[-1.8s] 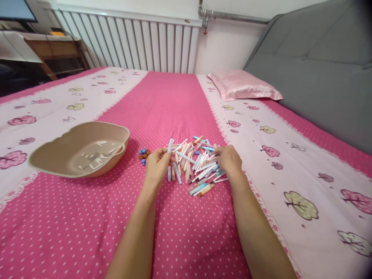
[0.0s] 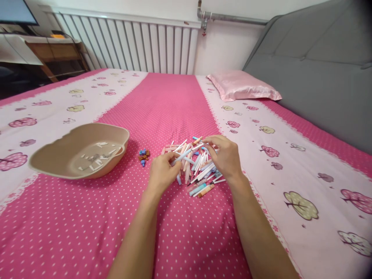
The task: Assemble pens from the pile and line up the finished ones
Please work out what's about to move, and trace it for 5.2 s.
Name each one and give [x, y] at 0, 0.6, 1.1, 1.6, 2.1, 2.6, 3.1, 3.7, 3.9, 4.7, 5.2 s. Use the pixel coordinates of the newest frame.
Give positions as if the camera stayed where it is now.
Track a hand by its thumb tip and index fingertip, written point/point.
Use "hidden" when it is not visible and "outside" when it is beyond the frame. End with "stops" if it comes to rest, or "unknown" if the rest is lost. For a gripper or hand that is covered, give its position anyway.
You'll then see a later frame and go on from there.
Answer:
pale blue pen barrel: [181, 157] [186, 155] [185, 154] [169, 145] [150, 145] [159, 150] [164, 151] [165, 150] [164, 150] [168, 149] [173, 150]
white ink refill: [196, 148] [192, 147] [190, 144] [167, 133] [145, 132] [159, 141] [166, 143] [166, 141] [165, 140] [169, 139] [175, 138]
left hand: [179, 163]/[182, 160] [183, 164]/[188, 162] [183, 164]/[186, 160] [172, 156]/[174, 150] [155, 151]/[156, 148] [161, 158]/[164, 160] [166, 158]/[168, 161] [168, 158]/[168, 159] [167, 157]/[168, 158] [169, 158]/[172, 156] [175, 158]/[178, 154]
right hand: [208, 145]/[201, 142] [204, 151]/[189, 137] [203, 147]/[190, 138] [205, 145]/[204, 126] [193, 162]/[190, 162] [198, 161]/[196, 159] [187, 165]/[179, 152] [195, 164]/[186, 157] [229, 151]/[228, 149] [207, 149]/[203, 146] [213, 173]/[213, 168]

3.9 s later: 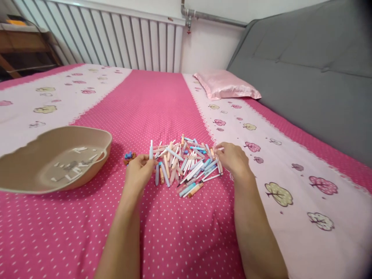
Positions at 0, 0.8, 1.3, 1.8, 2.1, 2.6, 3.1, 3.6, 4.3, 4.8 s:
pale blue pen barrel: [151, 153] [155, 152] [161, 152] [178, 154] [184, 158] [185, 158] [186, 159] [188, 159] [189, 167] [190, 164]
blue pen cap section: hidden hidden hidden [200, 137] [202, 135] [198, 139] [196, 139] stops
white ink refill: [152, 143] [156, 141] [162, 140] [180, 143] [190, 147] hidden hidden hidden hidden hidden
left hand: [155, 161]/[156, 161] [156, 161]/[160, 159] [162, 161]/[165, 157] [179, 165]/[181, 158] [182, 171]/[186, 166] [181, 170]/[187, 164] [188, 170]/[191, 163] [193, 169]/[192, 164] [193, 171]/[198, 166] [199, 177]/[192, 171]
right hand: [216, 150]/[215, 148] [195, 150]/[192, 146] [201, 173]/[202, 167] [199, 139]/[198, 133] [202, 134]/[201, 128] [197, 140]/[194, 133] [192, 145]/[189, 137] [191, 148]/[185, 140] [190, 150]/[183, 141] [189, 153]/[186, 144]

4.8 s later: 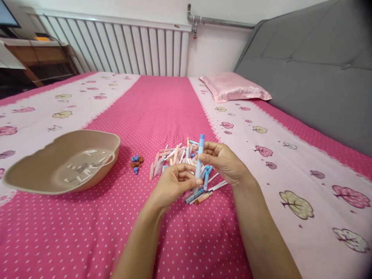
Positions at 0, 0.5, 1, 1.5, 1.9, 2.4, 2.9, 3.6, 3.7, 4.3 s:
pale blue pen barrel: [198, 169] [196, 169] [198, 170] [196, 169] [198, 170] [198, 171] [197, 171] [195, 179] stops
blue pen cap section: [201, 145] [199, 145] [201, 146] [199, 145] [200, 146] [199, 146] [200, 147] [198, 150] [198, 150] [195, 153]
left hand: [208, 184]/[200, 176] [208, 182]/[199, 174] [208, 182]/[200, 176] [207, 180]/[200, 174] [208, 182]/[200, 175] [207, 180]/[205, 175] [208, 182]/[197, 177] [201, 171]/[205, 177] [201, 172]/[204, 180] [205, 177]/[195, 180]
right hand: [197, 158]/[194, 149] [200, 154]/[190, 140] [197, 159]/[191, 145] [200, 152]/[190, 142] [197, 158]/[190, 146] [199, 157]/[190, 145] [195, 160]/[190, 148] [195, 161]/[187, 150] [194, 163]/[187, 150] [192, 167]/[186, 157]

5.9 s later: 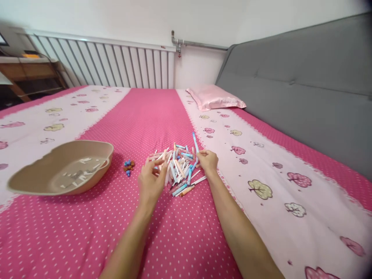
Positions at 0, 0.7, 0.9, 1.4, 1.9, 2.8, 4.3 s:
pale blue pen barrel: [198, 156] [221, 160] stops
blue pen cap section: [195, 139] [214, 151] stops
left hand: [168, 164]/[164, 163] [106, 263]/[97, 235] [104, 270]/[94, 241] outside/[84, 270] outside outside/[102, 258] [126, 130]/[162, 165]
right hand: [198, 153]/[198, 153] [225, 172]/[235, 167] [238, 191]/[248, 184] [290, 258]/[299, 239] unknown

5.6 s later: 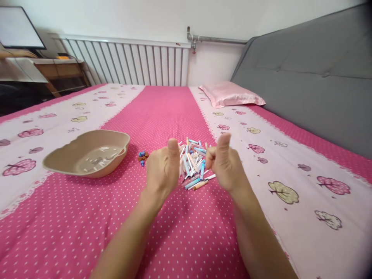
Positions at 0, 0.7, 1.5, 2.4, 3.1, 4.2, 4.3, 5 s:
pale pink pen barrel: hidden hidden hidden [174, 160] [177, 159] [188, 169] stops
white ink refill: hidden hidden hidden hidden hidden [203, 144] [204, 144] [196, 147]
left hand: [172, 141]/[174, 172] [167, 153]/[172, 173] [174, 168]/[173, 171] [178, 163]/[178, 163] [183, 165]/[180, 170] [189, 175]/[188, 177] stops
right hand: [227, 134]/[210, 171] [211, 145]/[211, 160] [197, 165]/[197, 165] [176, 171]/[178, 169] [198, 165]/[201, 165] [203, 144]/[202, 148] [203, 144]/[202, 148] [194, 149]/[193, 152]

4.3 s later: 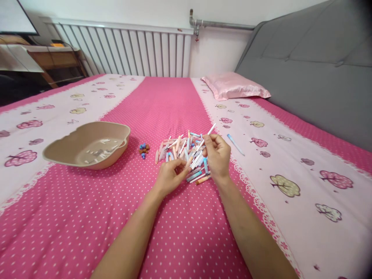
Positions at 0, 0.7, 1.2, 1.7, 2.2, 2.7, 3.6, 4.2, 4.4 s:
pale pink pen barrel: [189, 161] [188, 160] [187, 160] [186, 158] [183, 157] stops
white ink refill: [206, 136] [198, 139] [193, 140] [188, 148] [183, 149] stops
bright blue pen cap section: [206, 165] [206, 165] [206, 165] [206, 165] [206, 165] [206, 163] [204, 151] [213, 147] [214, 145]
left hand: [190, 168]/[189, 171] [191, 168]/[189, 169] [190, 167]/[188, 168] [190, 167]/[188, 168] [188, 163]/[185, 167] stops
right hand: [206, 135]/[204, 140] [196, 141]/[195, 145] [190, 144]/[189, 148] [191, 145]/[186, 142] [210, 136]/[208, 128] [207, 164]/[208, 162] [203, 160]/[202, 148] [212, 151]/[210, 139] [212, 148]/[211, 138]

